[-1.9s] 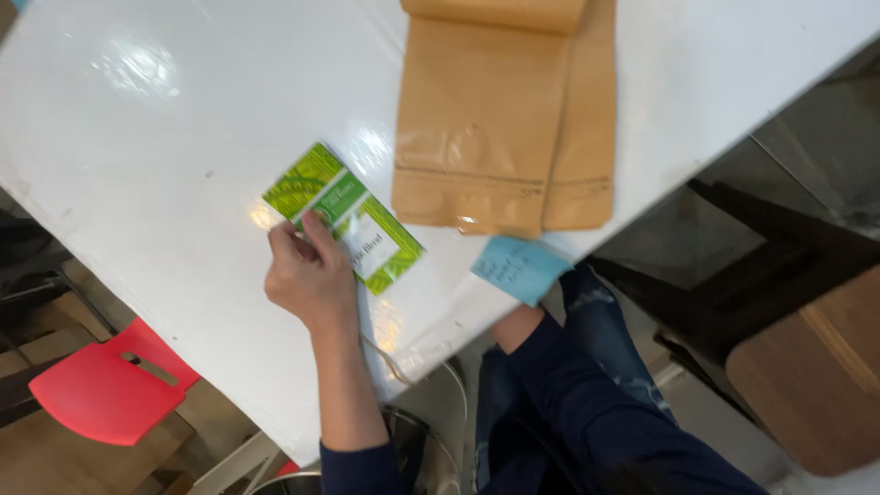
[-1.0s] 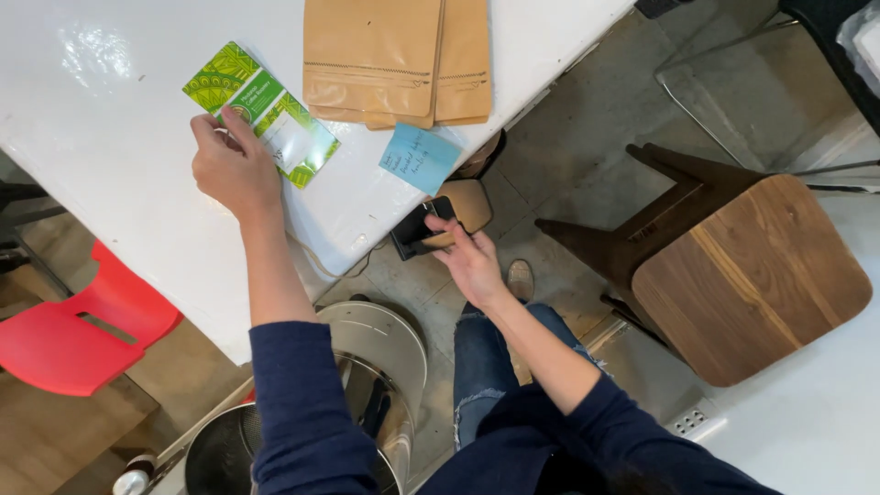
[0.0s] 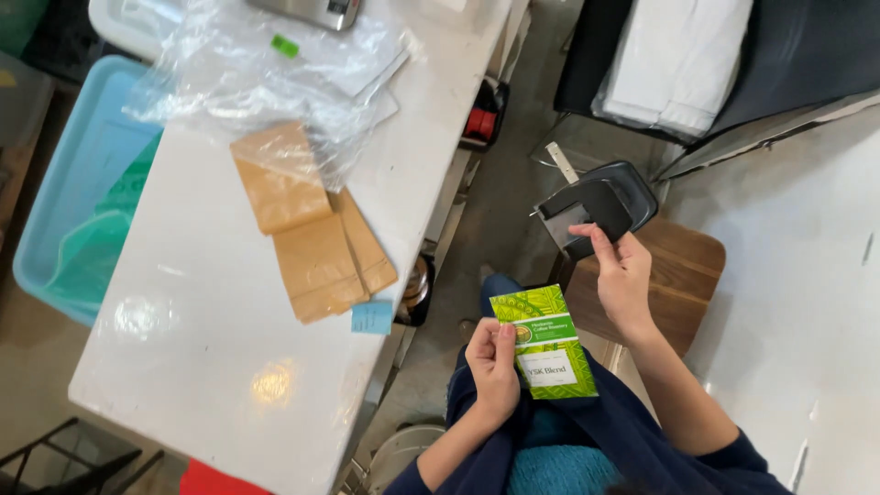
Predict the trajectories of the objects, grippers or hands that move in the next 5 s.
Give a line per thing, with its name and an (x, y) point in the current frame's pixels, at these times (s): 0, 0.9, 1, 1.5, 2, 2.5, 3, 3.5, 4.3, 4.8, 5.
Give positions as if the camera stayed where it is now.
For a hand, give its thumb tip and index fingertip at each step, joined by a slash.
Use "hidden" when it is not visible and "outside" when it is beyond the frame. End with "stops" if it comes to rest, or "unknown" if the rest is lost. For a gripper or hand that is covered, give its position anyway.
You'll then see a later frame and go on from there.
green printed label card: (543, 342) outside outside outside outside outside outside outside outside outside outside
black hole punch: (597, 209) outside outside outside outside outside outside outside outside outside outside
left hand: (507, 325)/(510, 347) outside outside outside outside outside outside outside outside outside outside
right hand: (593, 227)/(574, 228) outside outside outside outside outside outside outside outside outside outside

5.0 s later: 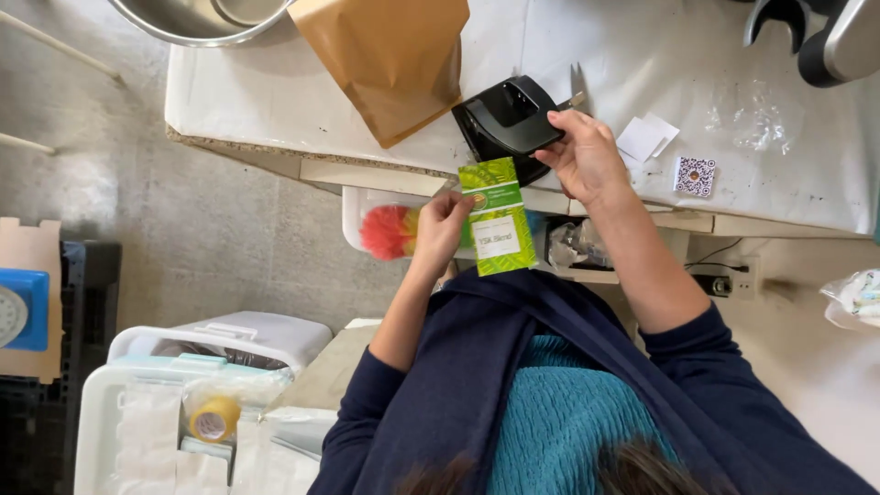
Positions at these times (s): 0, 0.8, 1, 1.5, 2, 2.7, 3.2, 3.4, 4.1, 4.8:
green printed label card: (498, 216) (495, 174) (494, 174) (494, 179) (487, 215) (521, 194) (502, 176) (497, 179) (491, 177) (499, 196)
left hand: (467, 197)/(467, 207) (468, 165)/(471, 177) (468, 161)/(467, 182) (466, 158)/(468, 177) (466, 193)/(461, 209) (501, 208)/(521, 223) (486, 196)/(492, 211) (484, 197)/(490, 213) (485, 194)/(484, 216) (493, 223)/(487, 242)
right hand: (554, 112)/(557, 118) (546, 126)/(560, 108) (545, 120)/(534, 101) (469, 131)/(483, 75) (538, 136)/(537, 137) (536, 217)/(545, 205) (585, 163)/(596, 164) (585, 124)/(595, 125) (475, 147)/(484, 101) (505, 156)/(494, 118)

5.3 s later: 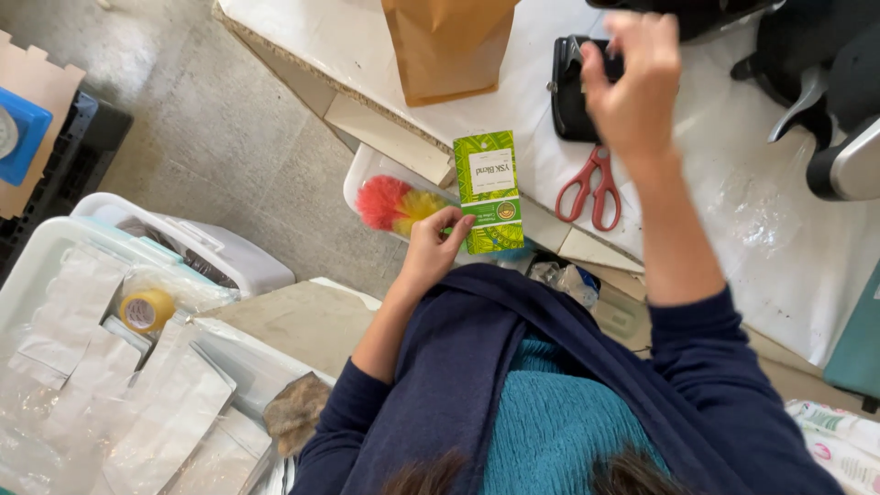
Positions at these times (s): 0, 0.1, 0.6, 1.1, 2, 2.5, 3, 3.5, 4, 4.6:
green printed label card: (490, 193) (491, 182) (582, 194) (661, 164) stops
filled brown paper pouch: (448, 41) (448, 41) (448, 41) (448, 41) (459, 1) outside outside stops
left hand: (475, 219)/(467, 235) (477, 213)/(471, 228) (489, 198)/(496, 190) (461, 150)/(457, 118) (411, 82)/(382, 68) (415, 5)/outside (418, 39)/(427, 46) (408, 46)/(423, 51) (409, 31)/(418, 40) (415, 26)/(423, 35)
right hand: (578, 62)/(594, 46) (545, 106)/(562, 97) (585, 204)/(593, 184) (724, 182)/(754, 165) outside (463, 21)/outside (445, 80)/outside (437, 26)/outside (438, 14)/outside (460, 15)/outside

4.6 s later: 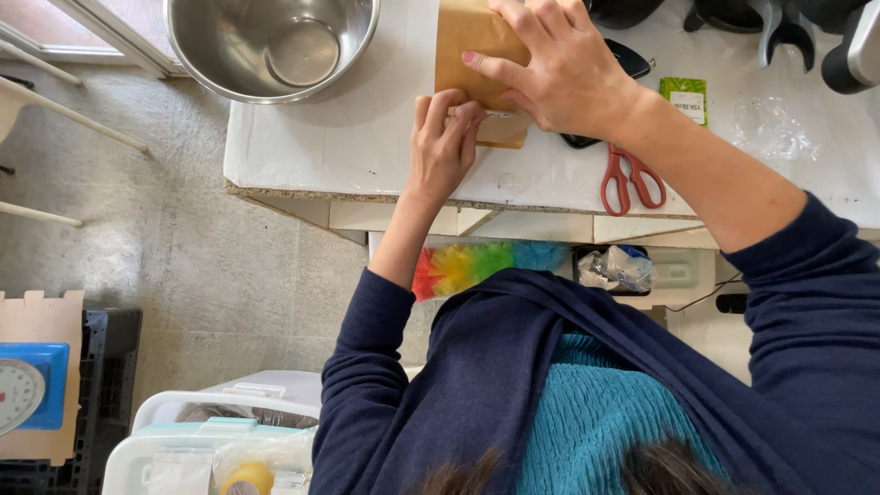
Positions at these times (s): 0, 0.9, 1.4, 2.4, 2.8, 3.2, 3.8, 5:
piece of thin twine: hidden hidden (417, 196) (418, 199) (421, 192) (423, 195) (423, 210) (743, 173)
left hand: (468, 110)/(478, 113) (479, 89)/(421, 64) (491, 103)/(434, 18) (500, 100)/(438, 3) (488, 95)/(437, 4) (485, 98)/(418, 2) (405, 155)/(395, 114) (661, 193)/(678, 177)
right hand: (502, 82)/(468, 51) (482, 94)/(468, 52) (495, 113)/(483, 2) (507, 99)/outside (510, 97)/(497, 4) (501, 81)/outside (550, 65)/(558, 3) (739, 185)/(731, 184)

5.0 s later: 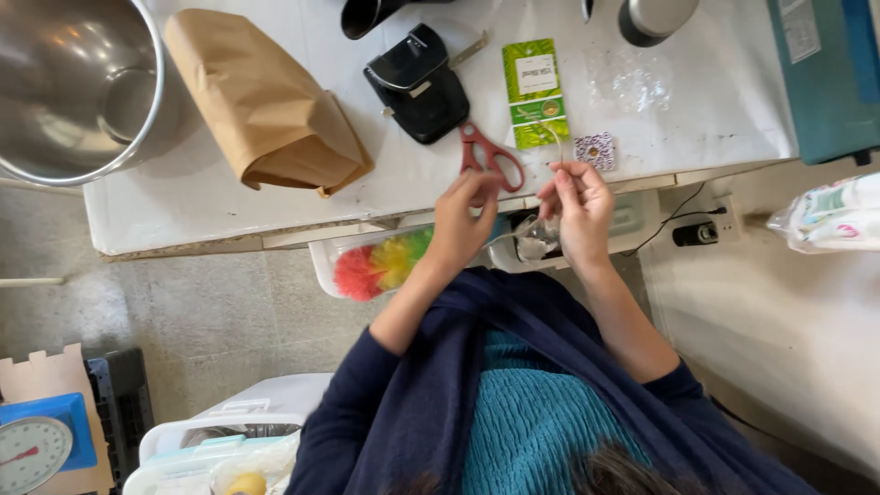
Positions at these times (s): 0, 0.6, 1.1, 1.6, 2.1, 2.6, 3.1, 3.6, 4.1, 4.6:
green printed label card: (536, 94) (538, 95) (546, 86) (535, 124) (496, 143) (437, 173) (427, 178) (425, 176) (432, 176) (432, 178)
piece of thin twine: (557, 158) (603, 186) (606, 153) (554, 121) (508, 148) (484, 163) (491, 167) (478, 160) (460, 164) (459, 166)
left hand: (490, 191)/(498, 173) (536, 133)/(544, 125) (535, 114)/(532, 111) (513, 124)/(501, 122) (505, 149)/(500, 149) (480, 164)/(478, 156) (461, 159)/(465, 156) (475, 162)/(473, 159) (468, 166)/(466, 161) (464, 167)/(467, 164)
right hand: (556, 172)/(548, 172) (606, 173)/(602, 172) (604, 150)/(603, 151) (580, 130)/(573, 132) (512, 148)/(508, 145) (481, 167)/(476, 164) (496, 149)/(491, 135) (481, 146)/(485, 151) (456, 182)/(458, 178) (455, 172)/(458, 170)

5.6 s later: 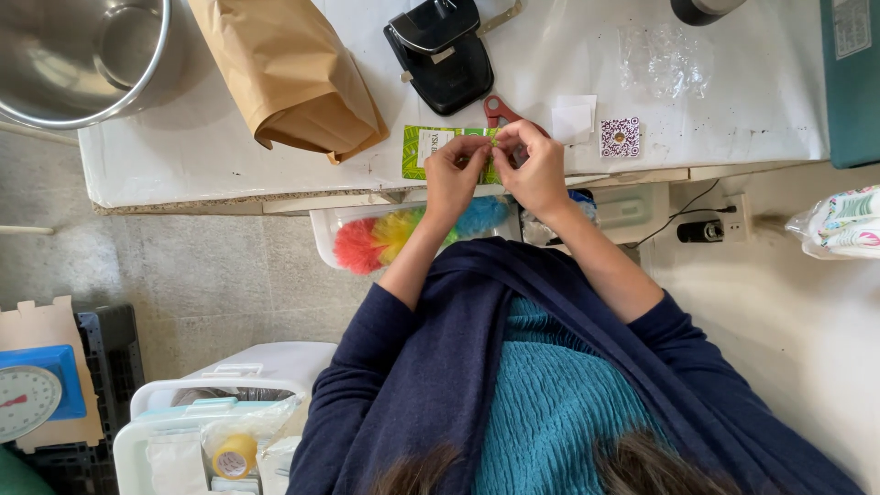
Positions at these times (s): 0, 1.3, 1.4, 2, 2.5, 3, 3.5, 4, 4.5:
piece of thin twine: (492, 143) (494, 142) (495, 141) (487, 157) (489, 159) (495, 161) (492, 164) (502, 156) (512, 155)
left hand: (485, 148)/(488, 139) (487, 143)/(491, 146) (492, 147)/(496, 146) (492, 153)/(492, 147) (489, 154)/(491, 151) (494, 161)/(494, 155) (489, 160)/(496, 150) (497, 159)/(484, 126) (508, 164)/(509, 155)
right hand: (490, 151)/(496, 143) (496, 145)/(494, 145) (499, 138)/(495, 137) (495, 158)/(496, 159) (485, 165)/(489, 169) (501, 160)/(503, 163) (496, 163)/(494, 160) (507, 154)/(510, 155) (515, 154)/(512, 151)

